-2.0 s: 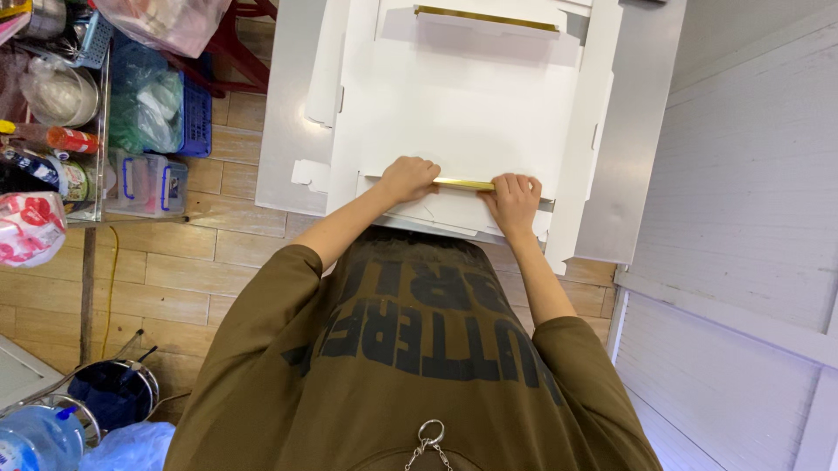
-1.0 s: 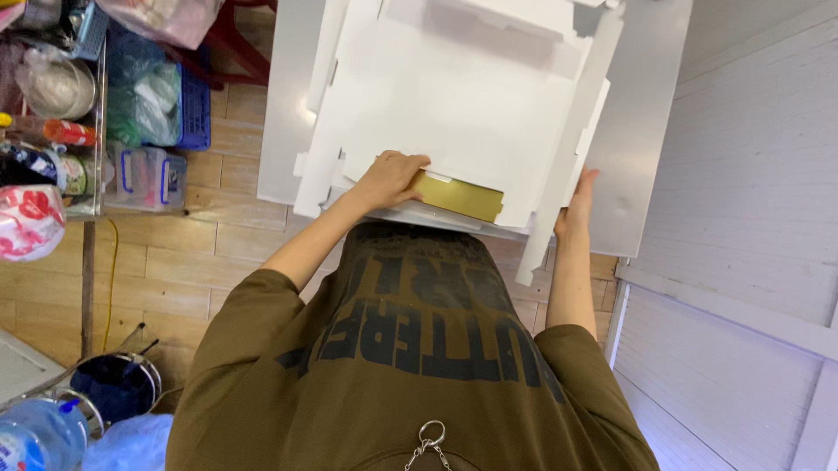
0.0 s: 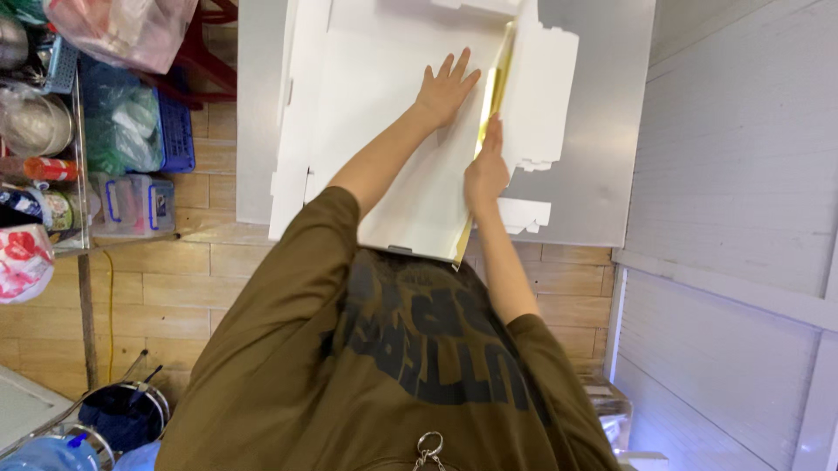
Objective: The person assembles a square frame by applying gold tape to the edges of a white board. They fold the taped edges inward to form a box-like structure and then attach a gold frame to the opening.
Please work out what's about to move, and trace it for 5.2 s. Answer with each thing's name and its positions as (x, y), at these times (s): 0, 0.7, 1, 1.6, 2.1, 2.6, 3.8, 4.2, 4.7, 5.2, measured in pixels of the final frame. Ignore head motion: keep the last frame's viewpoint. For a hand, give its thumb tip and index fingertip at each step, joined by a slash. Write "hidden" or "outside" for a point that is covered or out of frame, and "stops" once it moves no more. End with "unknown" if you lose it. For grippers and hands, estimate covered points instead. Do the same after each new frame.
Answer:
white and gold cardboard box: (399, 124) (417, 122) (406, 104) (412, 104) (421, 107) (417, 99) (391, 117) (400, 113) (401, 101) (405, 91)
left hand: (448, 104)/(475, 74) (481, 47)/(482, 2) (456, 120)/(462, 79) (361, 135)/(351, 135) (356, 143)/(355, 102) (342, 203)/(344, 190) (323, 159)/(314, 162) (322, 209)/(338, 174) (348, 159)/(341, 160) (380, 149)/(379, 144)
right hand: (483, 160)/(498, 114) (496, 168)/(507, 119) (487, 155)/(501, 105) (475, 147)/(487, 95) (475, 151)/(485, 102) (472, 157)/(482, 118) (464, 208)/(452, 195) (443, 171)/(456, 165) (421, 165)/(422, 147) (420, 160)/(413, 136)

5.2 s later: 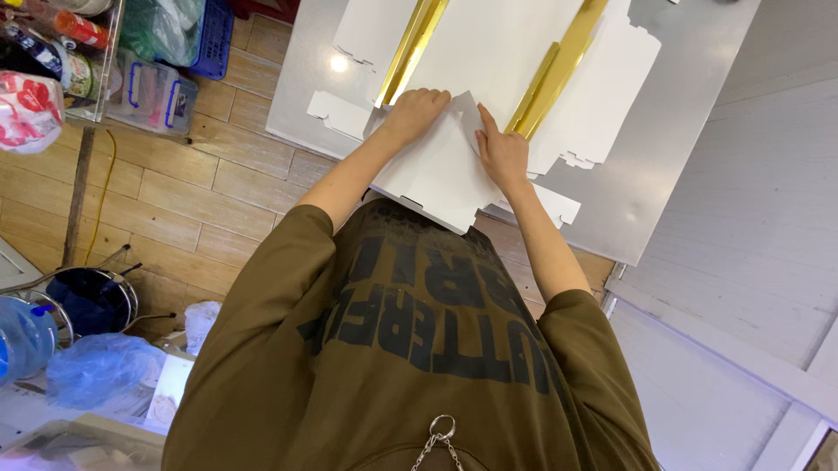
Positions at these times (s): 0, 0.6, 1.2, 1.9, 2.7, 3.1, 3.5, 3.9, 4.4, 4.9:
white and gold cardboard box: (487, 55) (485, 54) (480, 56) (487, 58) (485, 70) (488, 81) (530, 74) (539, 73) (550, 53) outside
left hand: (440, 107)/(441, 101) (444, 109)/(441, 106) (437, 130)/(434, 105) (452, 138)/(477, 109) (372, 120)/(385, 114) (389, 144)/(394, 130) (439, 166)/(428, 156) (474, 146)/(470, 136) (430, 27)/(426, 6) outside
right hand: (478, 129)/(480, 103) (471, 124)/(466, 93) (469, 146)/(450, 119) (497, 130)/(510, 111) (534, 133)/(564, 94) (555, 131)/(577, 87) (602, 132)/(609, 86) (617, 126)/(623, 94) (650, 165)/(689, 121) (660, 83)/(728, 10)

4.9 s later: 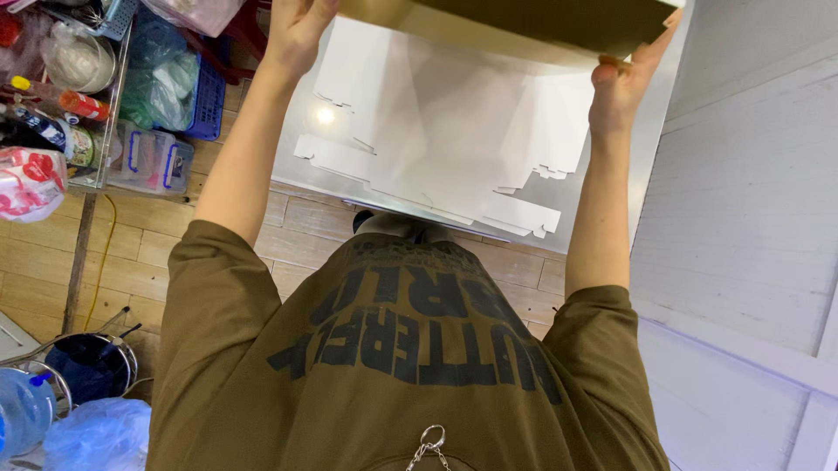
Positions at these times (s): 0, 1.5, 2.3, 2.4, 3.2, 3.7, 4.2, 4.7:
white and gold cardboard box: (491, 20) (435, 120) (425, 150) (423, 153) (412, 147) (409, 162) (410, 159) (442, 170)
left hand: outside/(335, 4) (469, 236)/(494, 205) (493, 186)/(502, 157) (493, 187)/(498, 162) (481, 157)/(485, 127) (497, 116)/(510, 106) (437, 57)/(440, 61) (413, 75)/(416, 77)
right hand: (608, 79)/(662, 2) (533, 184)/(526, 172) (509, 166)/(518, 155) (498, 162)/(520, 149) (487, 166)/(514, 137) (494, 174)/(502, 127) (497, 161)/(506, 150) (531, 123)/(527, 118)

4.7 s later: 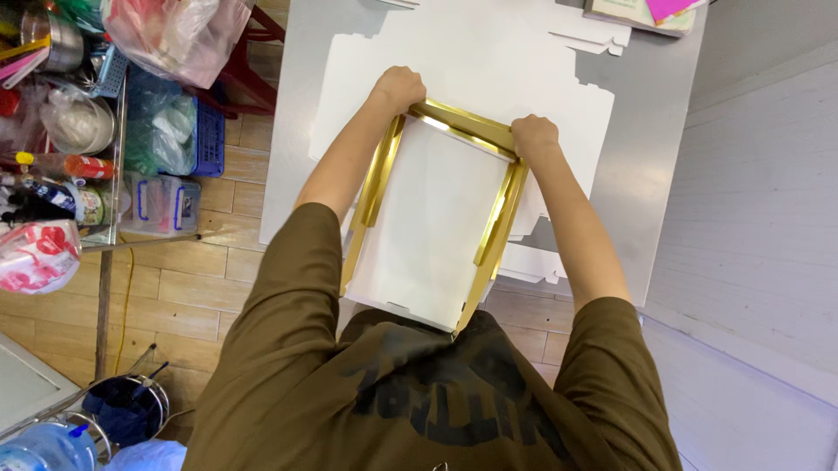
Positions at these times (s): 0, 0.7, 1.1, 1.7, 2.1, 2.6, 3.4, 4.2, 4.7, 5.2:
white and gold cardboard box: (435, 194) (444, 207) (446, 208) (445, 205) (443, 196) (434, 160) (430, 163) (439, 139) stops
left hand: (401, 99)/(405, 100) (410, 114)/(418, 107) (412, 113)/(422, 100) (408, 111)/(414, 108) (393, 146)/(379, 98) (365, 192)/(356, 167) (337, 224)/(361, 194) (398, 183)/(389, 178) (415, 180)/(435, 158) (416, 192)/(439, 178)
right hand: (525, 144)/(521, 138) (523, 141)/(521, 132) (522, 145)/(517, 129) (520, 136)/(513, 126) (519, 173)/(532, 163) (490, 215)/(505, 192) (500, 248)/(486, 209) (460, 196)/(475, 196) (446, 190)/(452, 186) (448, 196)/(455, 195)

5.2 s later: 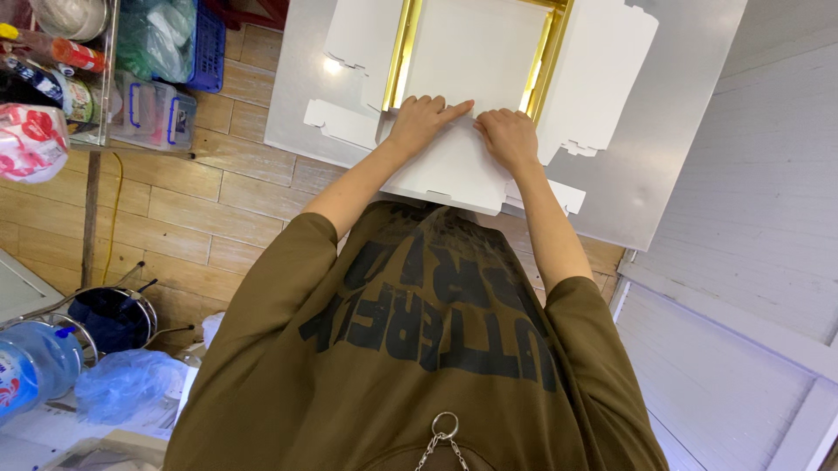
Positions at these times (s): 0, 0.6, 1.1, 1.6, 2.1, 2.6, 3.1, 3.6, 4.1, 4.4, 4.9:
white and gold cardboard box: (474, 55) (471, 73) (480, 67) (516, 46) (484, 47) (463, 91) (460, 80) (468, 106) (457, 106) (454, 100) (446, 94)
left hand: (442, 117)/(469, 102) (419, 135)/(445, 108) (381, 135)/(371, 136) (379, 68)/(364, 30) (351, 64)/(351, 33) (326, 122)/(343, 78) (336, 66)/(330, 44) (456, 203)/(439, 203) (512, 164)/(519, 148) (536, 112)/(521, 106) (507, 124)/(508, 116)
right hand: (476, 123)/(483, 124) (522, 153)/(537, 146) (521, 171)/(529, 170) (631, 149)/(665, 95) (636, 43)/(624, 10) (585, 135)/(581, 69) (572, 99)/(582, 80) (576, 138)/(596, 128) (540, 130)/(540, 119) (537, 125)/(527, 119) (516, 110)/(533, 95)

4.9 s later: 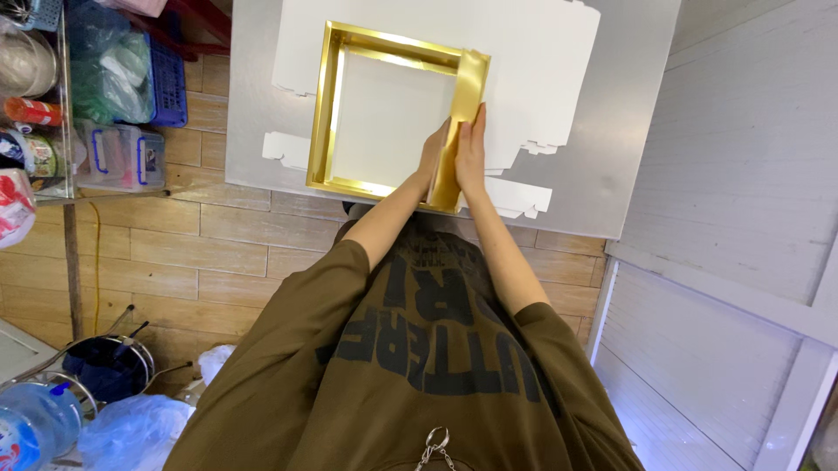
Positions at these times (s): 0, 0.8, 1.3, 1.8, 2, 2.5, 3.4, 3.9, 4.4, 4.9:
white and gold cardboard box: (395, 118) (393, 121) (410, 94) (416, 109) (427, 106) (432, 104) (434, 99) (435, 92) (412, 146) (387, 161)
left hand: (463, 135)/(464, 125) (449, 112)/(442, 91) (466, 129)/(477, 115) (398, 204)/(399, 197) (393, 193)/(395, 187) (377, 188)/(379, 179) (371, 177)/(369, 160) (366, 163)/(366, 144) (353, 116)/(321, 72) (346, 73)/(346, 55)
right hand: (466, 122)/(482, 102) (452, 132)/(466, 98) (454, 153)/(482, 121) (488, 190)/(480, 158) (495, 169)/(493, 169) (501, 187)/(499, 169) (498, 177)/(496, 156) (490, 175)/(493, 166) (348, 242)/(340, 202) (404, 101)/(408, 90)

